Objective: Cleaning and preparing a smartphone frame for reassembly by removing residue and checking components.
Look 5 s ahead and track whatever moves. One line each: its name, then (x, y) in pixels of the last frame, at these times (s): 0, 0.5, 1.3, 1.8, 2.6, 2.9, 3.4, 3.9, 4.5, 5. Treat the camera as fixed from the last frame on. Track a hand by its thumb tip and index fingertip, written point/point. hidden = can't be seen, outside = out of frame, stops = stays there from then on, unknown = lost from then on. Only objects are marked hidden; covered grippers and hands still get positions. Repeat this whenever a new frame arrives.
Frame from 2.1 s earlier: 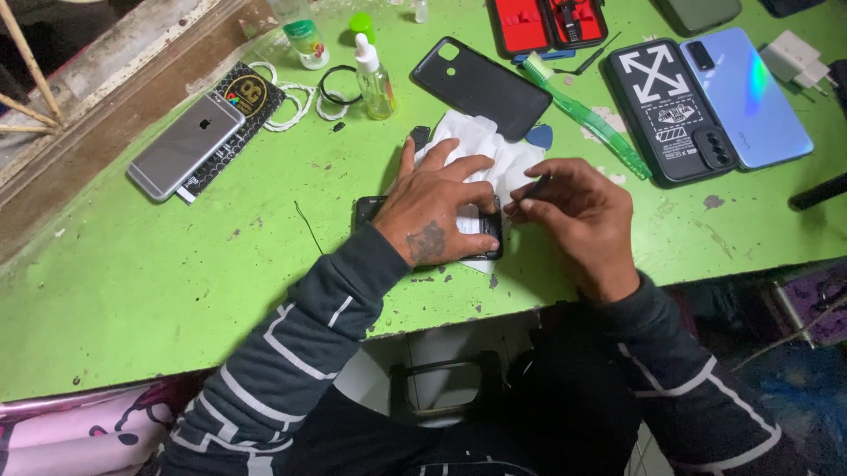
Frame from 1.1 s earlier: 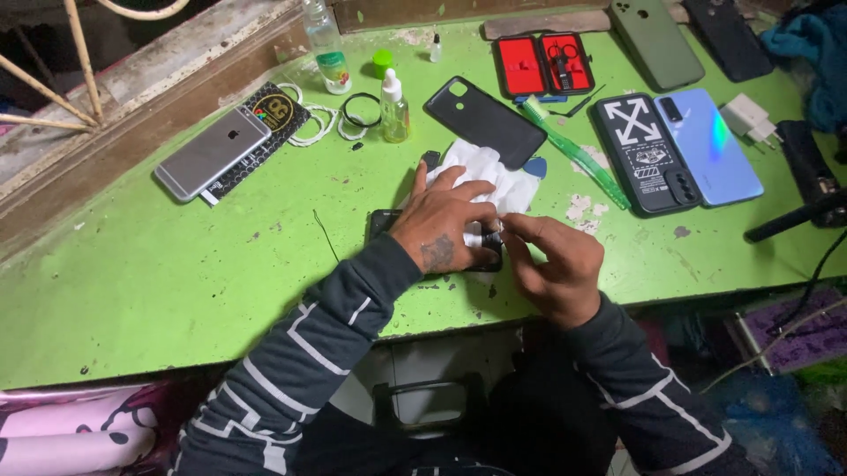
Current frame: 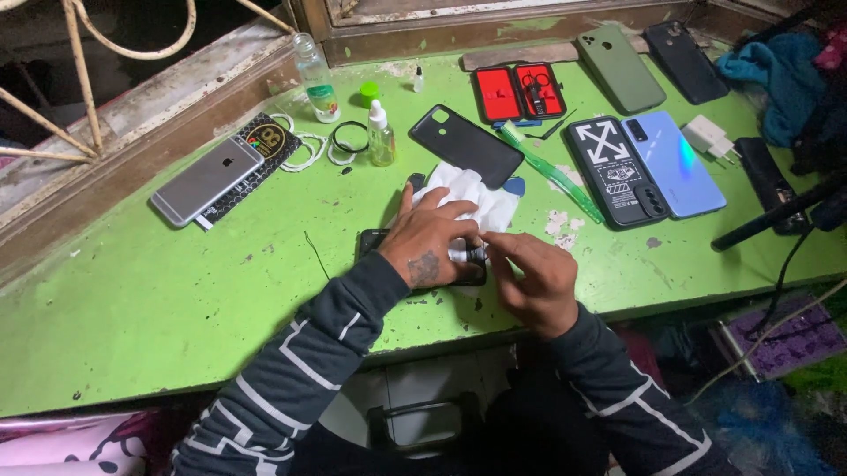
small precision screwdriver: (484, 246) (490, 246) (489, 249) (487, 245) (489, 246) (488, 247) (493, 252) (492, 253) (508, 240) (501, 220)
right hand: (493, 246)/(478, 233) (500, 245)/(494, 221) (494, 244)/(484, 223) (497, 245)/(487, 218) (494, 247)/(483, 224) (494, 248)/(486, 220) (496, 245)/(490, 217) (498, 245)/(489, 216) (517, 232)/(524, 200) (510, 212)/(513, 176)

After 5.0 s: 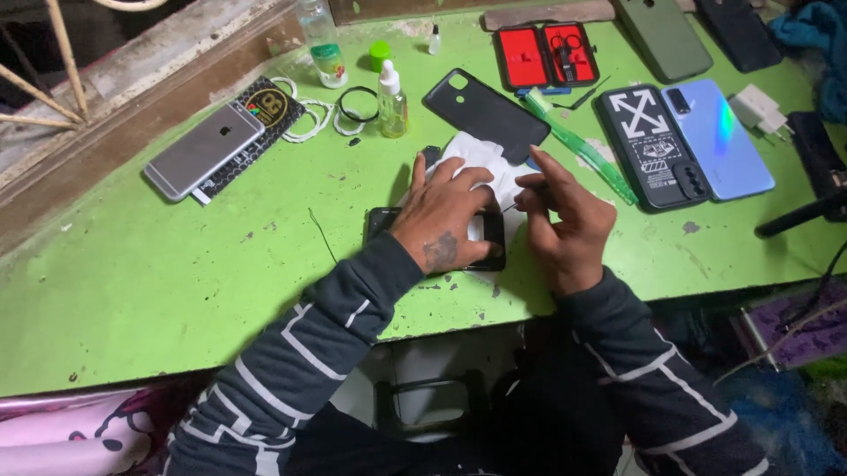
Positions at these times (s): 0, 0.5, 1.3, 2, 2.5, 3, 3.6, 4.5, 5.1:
right hand: (533, 191)/(540, 150) (524, 191)/(528, 150) (521, 192)/(524, 149) (518, 192)/(518, 151) (516, 192)/(515, 151) (515, 193)/(514, 150) (517, 193)/(520, 149) (521, 193)/(523, 154) (516, 195)/(509, 171)

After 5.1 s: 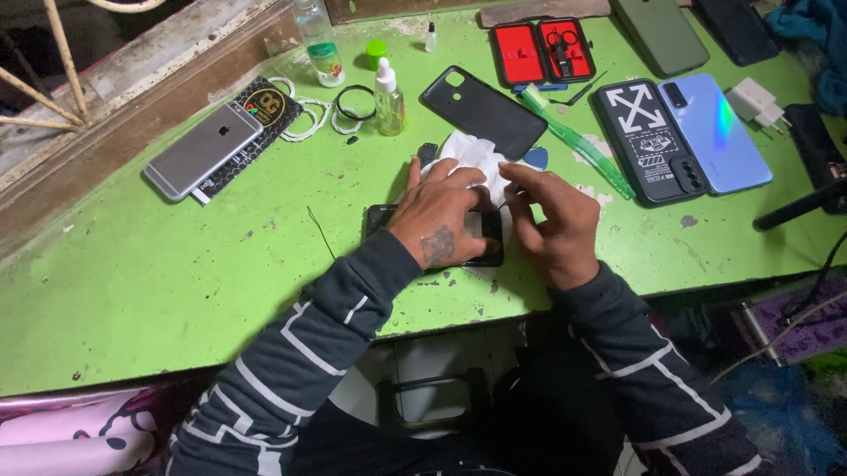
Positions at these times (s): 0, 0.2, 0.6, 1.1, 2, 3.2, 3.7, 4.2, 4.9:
right hand: (514, 190)/(505, 166) (516, 189)/(511, 158) (520, 192)/(516, 153) (519, 192)/(516, 153) (514, 191)/(509, 157) (514, 190)/(509, 161) (516, 188)/(513, 149) (517, 190)/(513, 157) (516, 190)/(512, 162)

